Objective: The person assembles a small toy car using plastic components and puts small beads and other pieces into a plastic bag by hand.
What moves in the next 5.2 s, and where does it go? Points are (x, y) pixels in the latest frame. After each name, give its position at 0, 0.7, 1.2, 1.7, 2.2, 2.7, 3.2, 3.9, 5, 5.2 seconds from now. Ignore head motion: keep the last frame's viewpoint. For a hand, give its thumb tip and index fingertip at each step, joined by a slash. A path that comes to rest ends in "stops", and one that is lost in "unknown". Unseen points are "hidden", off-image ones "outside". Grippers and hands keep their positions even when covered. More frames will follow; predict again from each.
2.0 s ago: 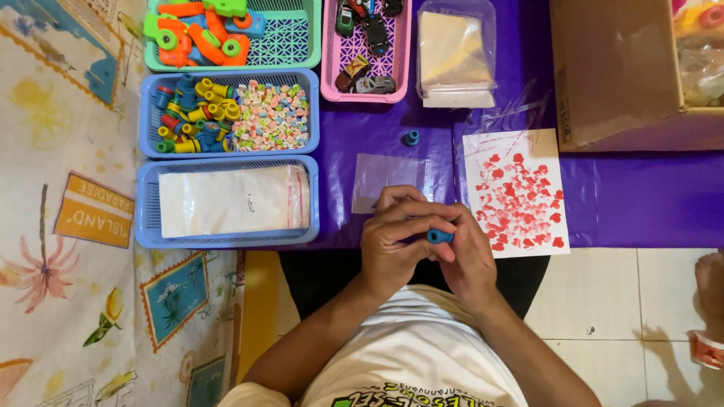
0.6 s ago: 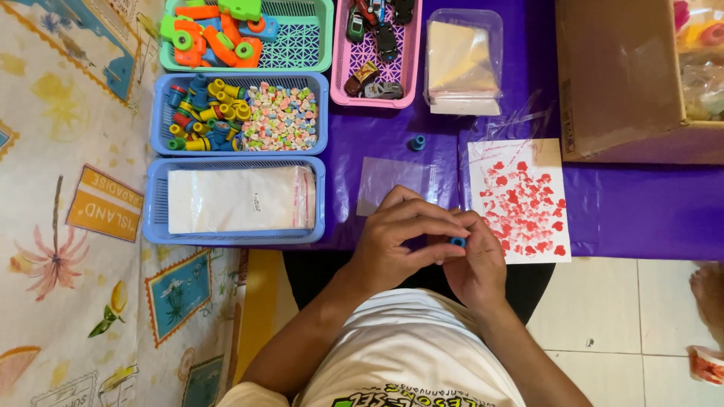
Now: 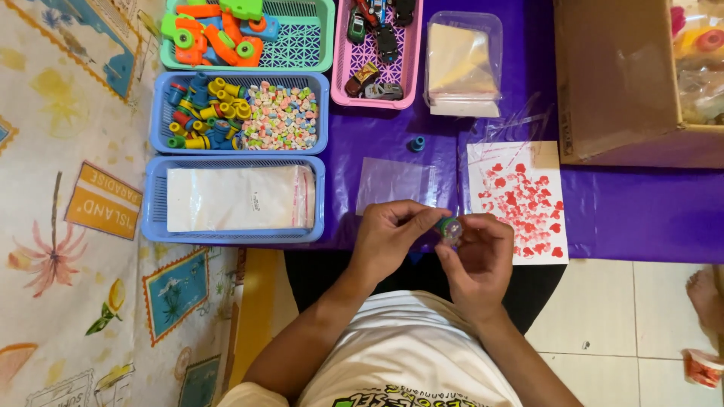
blue and green toy stamp: (449, 228) (484, 207) (466, 209) (468, 201) (463, 203) (458, 204) (452, 205) (437, 203) (411, 205) (413, 204)
blue and green toy stamp: (416, 144) (423, 141) (453, 192) (449, 192) (397, 149) stops
small clear plastic bag: (396, 185) (396, 185) (396, 185) (396, 185) (396, 185) (408, 189) (415, 193) (425, 195) stops
left hand: (441, 206)/(444, 211) (426, 149)/(429, 130) (455, 186)/(453, 169) (457, 194)/(450, 176) (408, 160)/(405, 129) (420, 206)/(412, 203) (422, 201)/(420, 196) (438, 209)/(436, 203) (400, 190)/(431, 186) (402, 199)/(433, 186)
right hand: (442, 245)/(472, 223) (499, 202)/(475, 190) (459, 217)/(470, 194) (452, 208)/(464, 183) (439, 216)/(432, 203) (438, 229)/(429, 216) (450, 212)/(449, 197) (437, 208)/(469, 178) (446, 221)/(455, 194) (460, 207)/(461, 194)

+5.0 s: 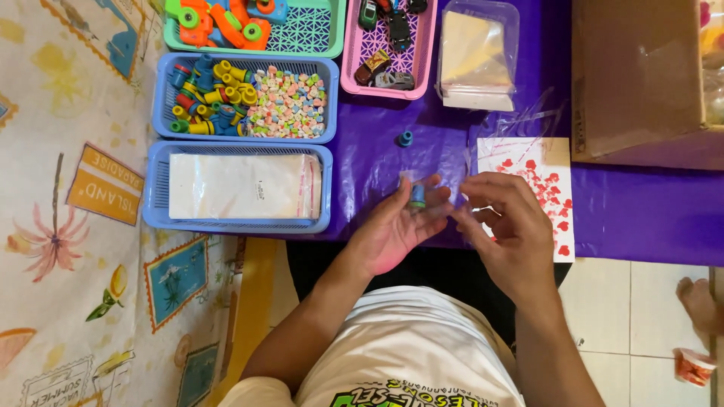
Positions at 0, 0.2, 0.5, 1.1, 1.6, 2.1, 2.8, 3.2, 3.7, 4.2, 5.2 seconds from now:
blue and green toy stamp: (417, 197) (420, 195) (411, 189) (383, 173) (401, 188) (407, 190) (417, 191) (421, 191) hidden hidden hidden
blue and green toy stamp: (404, 139) (404, 139) (404, 139) (441, 149) (486, 161) (468, 190) (447, 205) (443, 198) hidden hidden hidden
small clear plastic bag: (430, 194) (432, 190) (433, 172) (401, 148) (432, 186) (439, 190) (439, 203) (436, 202) (435, 202) (435, 213) (438, 213)
left hand: (407, 180)/(438, 177) (409, 190)/(441, 177) (405, 191)/(422, 173) (380, 176)/(390, 148) (402, 195)/(408, 154) (409, 199)/(414, 156) (417, 199)/(422, 163) (421, 196)/(425, 160) (426, 209)/(435, 170) (431, 219)/(435, 175) (437, 224)/(430, 194)
right hand: (455, 213)/(465, 185) (469, 200)/(471, 186) (480, 167)/(486, 143) (441, 154)/(436, 135) (495, 168)/(506, 147) (478, 191)/(485, 172) (465, 212)/(462, 196) (462, 213)/(456, 196) (473, 209)/(450, 202) (490, 211)/(459, 194) (495, 209)/(505, 176)

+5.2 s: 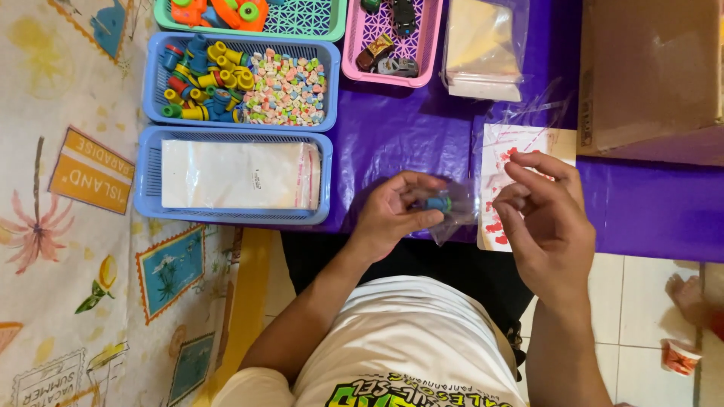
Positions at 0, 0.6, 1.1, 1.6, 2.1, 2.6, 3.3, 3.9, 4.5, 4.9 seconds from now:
small clear plastic bag: (449, 210) (451, 199) (445, 193) (436, 178) (432, 200) (440, 195) (443, 198) (430, 201) (441, 199) (434, 215)
left hand: (439, 218)/(433, 187) (428, 200)/(416, 184) (420, 190)/(424, 185) (410, 178)/(419, 176) (445, 239)/(413, 126) (426, 179)/(424, 174) (448, 186)/(446, 182) (439, 202)/(446, 174) (417, 179)/(429, 173) (416, 189)/(427, 182)
right hand: (501, 204)/(513, 170) (489, 211)/(522, 147) (472, 199)/(479, 194) (459, 211)/(470, 201) (479, 204)/(484, 198) (481, 198)/(480, 199) (442, 202)/(456, 167) (452, 202)/(456, 189) (473, 200)/(477, 190) (460, 205)/(469, 177)

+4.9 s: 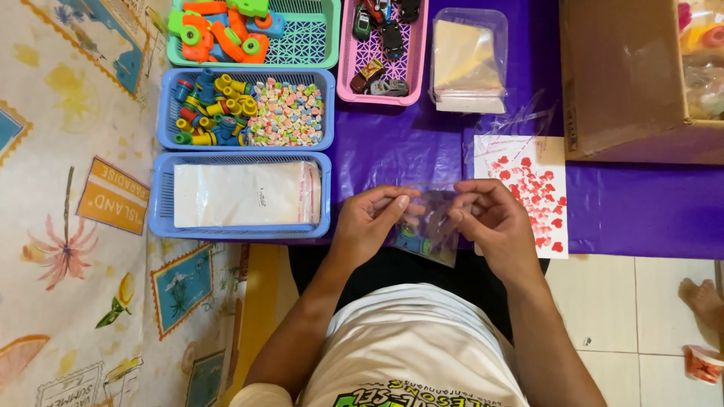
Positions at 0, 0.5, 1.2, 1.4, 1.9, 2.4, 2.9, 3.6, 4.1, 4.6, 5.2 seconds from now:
thin clear adhesive backing strip: hidden hidden hidden hidden hidden hidden hidden hidden hidden (441, 197) (508, 124)
left hand: (407, 200)/(418, 192) (407, 208)/(410, 194) (400, 200)/(403, 188) (400, 196)/(401, 189) (400, 194)/(400, 190) (402, 193)/(401, 187) (407, 202)/(408, 191) (418, 208)/(425, 199) (422, 210)/(429, 200) (415, 209)/(417, 200) (392, 191)/(396, 182)
right hand: (451, 213)/(458, 186) (457, 212)/(461, 194) (455, 211)/(458, 193) (450, 210)/(452, 191) (452, 210)/(457, 190) (450, 209)/(457, 188) (421, 204)/(415, 196) (424, 203)/(419, 197) (423, 199)/(424, 200) (462, 183)/(461, 183) (518, 117)/(519, 116)

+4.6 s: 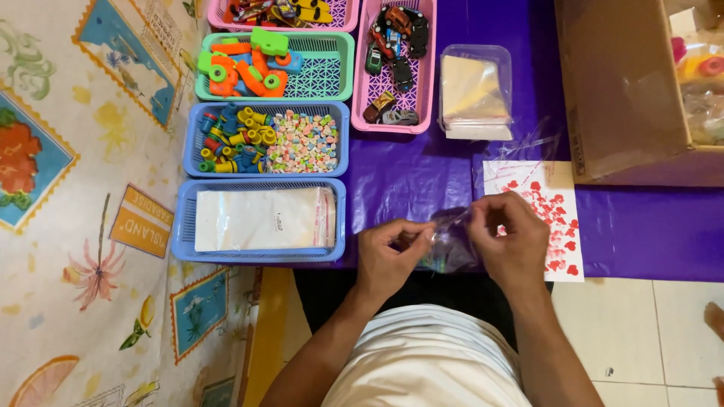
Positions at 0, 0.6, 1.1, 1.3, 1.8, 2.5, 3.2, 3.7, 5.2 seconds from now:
thin clear adhesive backing strip: (457, 220) (519, 150) (528, 141) (525, 142) (531, 140) (533, 144) hidden hidden hidden
left hand: (432, 233)/(434, 224) (409, 215)/(412, 206) (416, 219)/(419, 211) (420, 221)/(423, 214) (419, 220)/(424, 214) (419, 220)/(423, 213) (415, 219)/(418, 208) (423, 218)/(425, 211) (423, 218)/(428, 210)
right hand: (477, 208)/(476, 207) (528, 144)/(529, 143) (554, 137)/(539, 111) (554, 140)/(566, 77) (538, 137)/(539, 115) (545, 143)/(552, 126) (451, 231)/(456, 211) (470, 224)/(468, 213) (477, 225)/(475, 216)

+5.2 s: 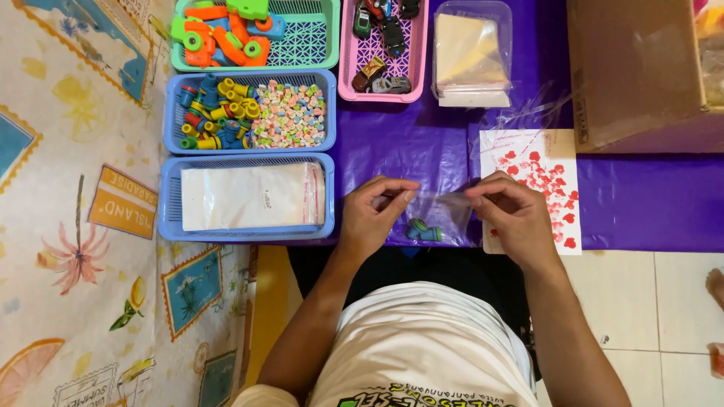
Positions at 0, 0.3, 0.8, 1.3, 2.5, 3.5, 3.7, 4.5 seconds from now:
left hand: (412, 192)/(417, 184) (407, 193)/(416, 186) (414, 191)/(415, 184) (413, 190)/(415, 181) (413, 191)/(411, 176) (430, 201)/(419, 164) (432, 199)/(421, 164) (430, 204)/(424, 169)
right hand: (469, 199)/(467, 189) (469, 201)/(465, 191) (471, 199)/(467, 191) (472, 198)/(465, 192) (447, 214)/(454, 181) (457, 202)/(454, 183) (442, 215)/(452, 178) (451, 211)/(456, 188)

